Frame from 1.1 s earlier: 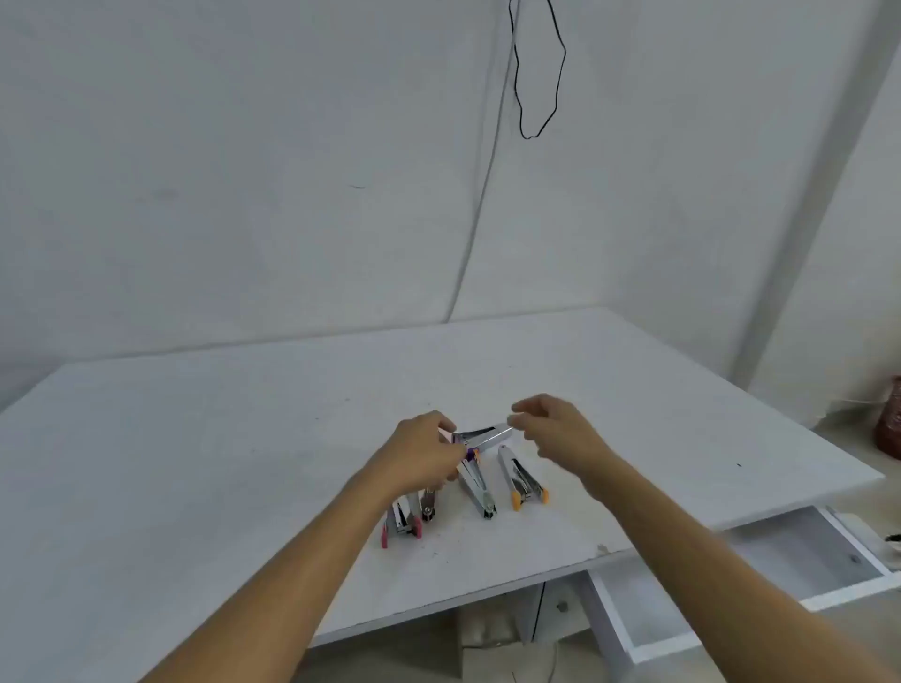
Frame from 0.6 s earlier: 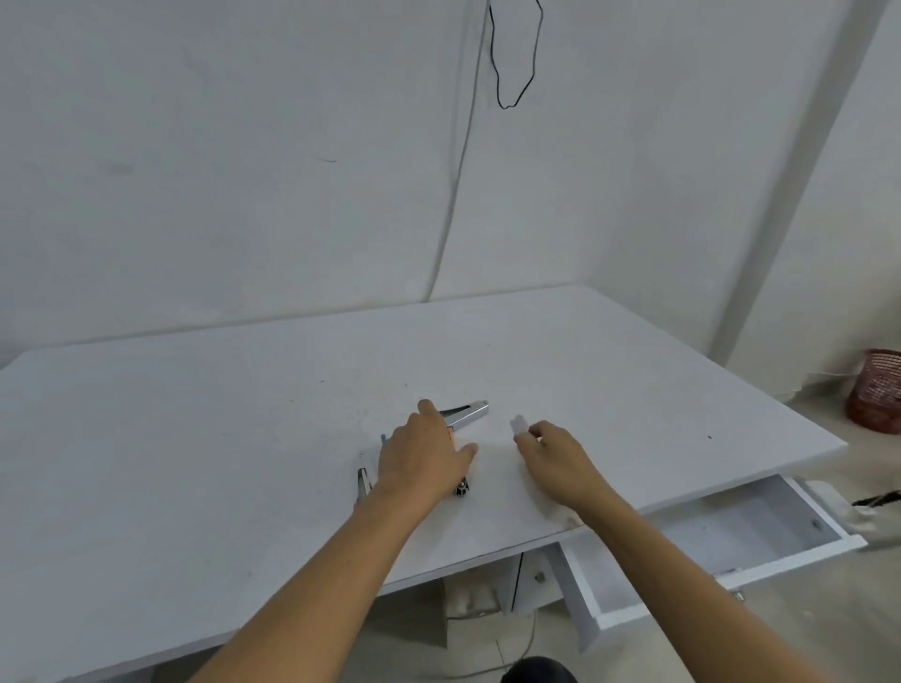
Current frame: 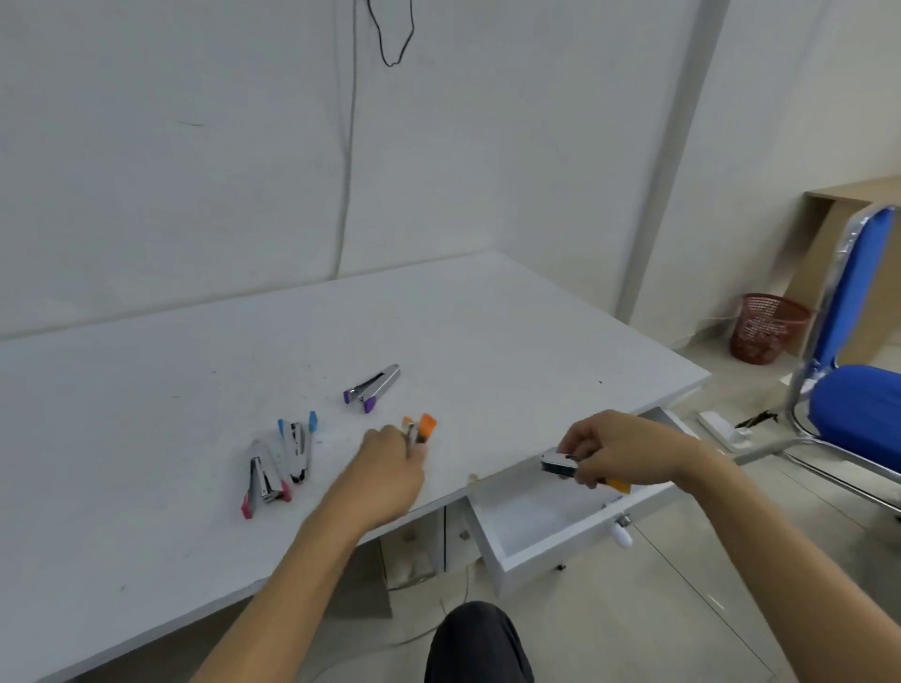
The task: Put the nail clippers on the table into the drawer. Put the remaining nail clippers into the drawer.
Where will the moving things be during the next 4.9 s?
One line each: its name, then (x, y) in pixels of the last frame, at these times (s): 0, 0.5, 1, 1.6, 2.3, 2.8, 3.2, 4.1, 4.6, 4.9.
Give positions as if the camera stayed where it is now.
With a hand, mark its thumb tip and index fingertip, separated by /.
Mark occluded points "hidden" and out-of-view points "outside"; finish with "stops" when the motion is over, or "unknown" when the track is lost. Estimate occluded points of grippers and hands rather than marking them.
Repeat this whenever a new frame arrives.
yellow-tipped metal clipper: (580, 472) (566, 469) (579, 483) hidden hidden (585, 490) stops
orange-tipped metal clipper: (415, 434) (547, 494) (538, 494) (527, 495) stops
purple-tipped metal clipper: (373, 387) (373, 387) (373, 387) (373, 387) (389, 400) (476, 393) (648, 445) (632, 451) stops
blue-tipped metal clipper: (297, 445) (297, 445) (297, 445) (297, 445) (304, 425) (375, 429) (541, 438) (606, 470) (622, 475) (617, 475)
left hand: (422, 436)/(409, 455) (549, 510)/(547, 519) (547, 498)/(548, 504) (517, 484)/(529, 472) (320, 445)/(286, 427) (366, 443)/(359, 427) (550, 432)/(546, 458) (605, 482)/(604, 483) (600, 478)/(622, 460) (581, 476)/(595, 451)
right hand: (581, 473)/(563, 465) (572, 469)/(574, 470) (611, 455)/(594, 448) (537, 418)/(528, 426) (393, 399)/(391, 385) (478, 389)/(459, 405) (657, 436)/(637, 462) (693, 447)/(663, 441) (679, 439)/(658, 437) (593, 412)/(573, 408)

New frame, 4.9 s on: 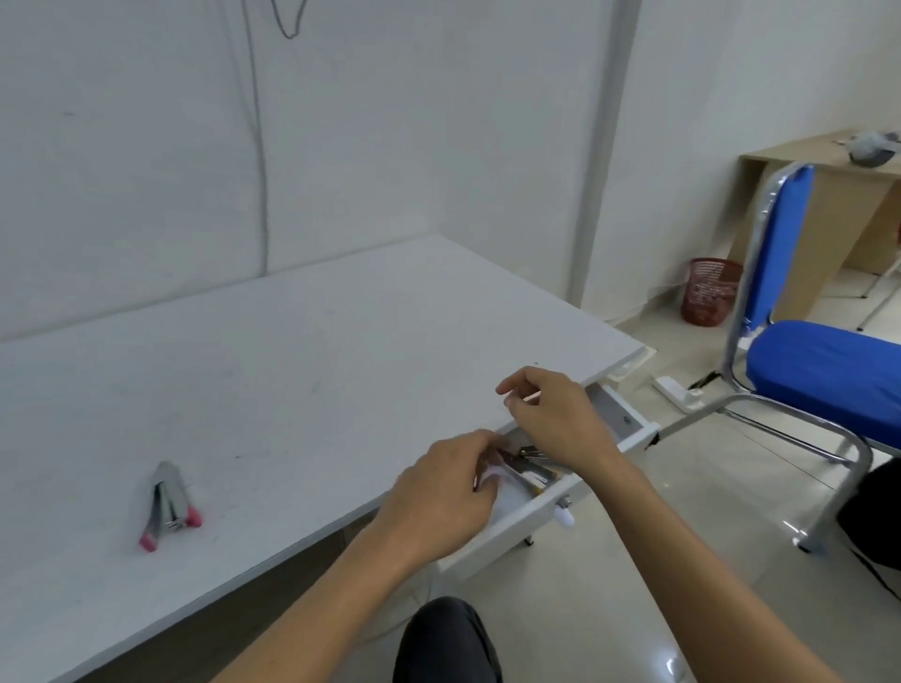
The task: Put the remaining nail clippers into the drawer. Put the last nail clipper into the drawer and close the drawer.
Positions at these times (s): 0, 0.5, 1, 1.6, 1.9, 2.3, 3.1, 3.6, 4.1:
pink-tipped metal clipper: (169, 507) (169, 507) (161, 498) (479, 491) (493, 467) (479, 474) (479, 474) hidden hidden
white desk drawer: (535, 476) (535, 476) (535, 476) (535, 476) (535, 476) (535, 476) (528, 475) (482, 459) hidden
left hand: (501, 467)/(516, 439) (144, 470)/(155, 436) (107, 532)/(133, 484) (389, 469)/(404, 438) (406, 463)/(427, 448) (399, 460)/(422, 446) (436, 459)/(423, 418) (444, 460)/(424, 414) (443, 452)/(426, 412)
right hand: (516, 397)/(497, 396) (282, 462)/(274, 452) (171, 504)/(200, 476) (488, 477)/(513, 486) (501, 477)/(516, 477) (503, 455)/(503, 454) (547, 503)/(557, 500) (480, 430)/(500, 419) (472, 432)/(478, 419)

